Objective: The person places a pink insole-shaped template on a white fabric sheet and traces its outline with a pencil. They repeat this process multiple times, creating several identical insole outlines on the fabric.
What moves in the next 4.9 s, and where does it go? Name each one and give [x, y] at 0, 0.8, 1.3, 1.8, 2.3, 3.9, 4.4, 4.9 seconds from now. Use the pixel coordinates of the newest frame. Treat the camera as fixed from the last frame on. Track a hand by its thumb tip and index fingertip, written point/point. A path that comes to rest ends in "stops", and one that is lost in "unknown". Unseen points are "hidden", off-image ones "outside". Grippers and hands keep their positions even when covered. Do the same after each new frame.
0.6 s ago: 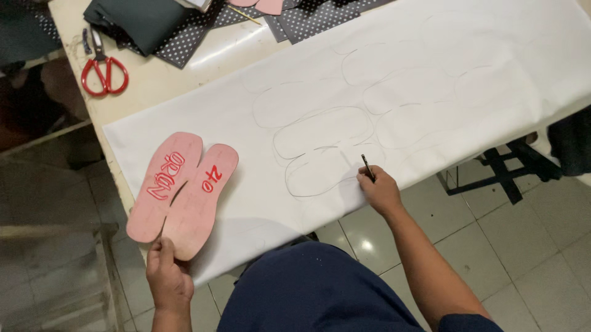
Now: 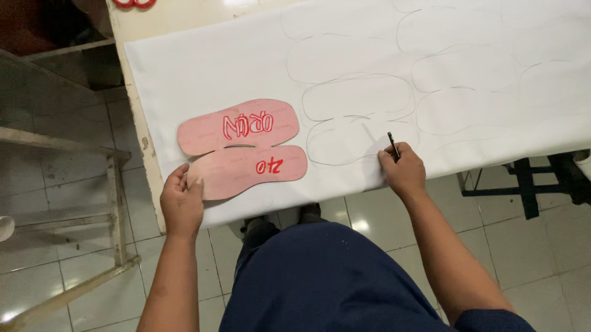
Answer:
pink double-insole template: [241, 149] [172, 184] [223, 147] [223, 144] [225, 144] [221, 139] [223, 131] [216, 135]
black pencil: [393, 146] [264, 170] [300, 155] [299, 158] [302, 166] [305, 169] [296, 163] [297, 165]
left hand: [199, 178]/[190, 165] [185, 168]/[208, 163] [180, 183]/[173, 166] [184, 186]/[170, 170] [184, 186]/[172, 170] [174, 178]/[167, 159] unknown
right hand: [381, 153]/[386, 155] [241, 187]/[250, 190] [279, 165]/[294, 158] [286, 170]/[293, 150] [289, 176]/[296, 161] [287, 174]/[290, 163] [279, 165]/[280, 156] [286, 172]/[283, 157]

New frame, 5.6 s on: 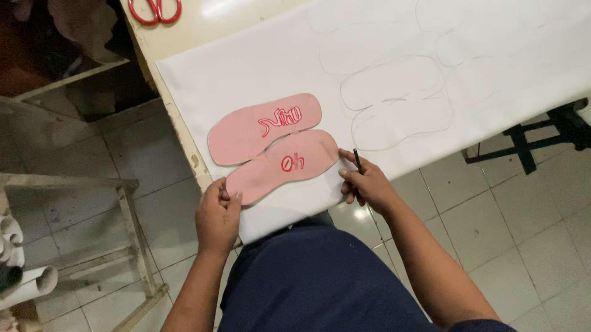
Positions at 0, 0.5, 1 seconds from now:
left hand: [238, 196]/[226, 184] [244, 199]/[230, 185] [246, 210]/[229, 187]

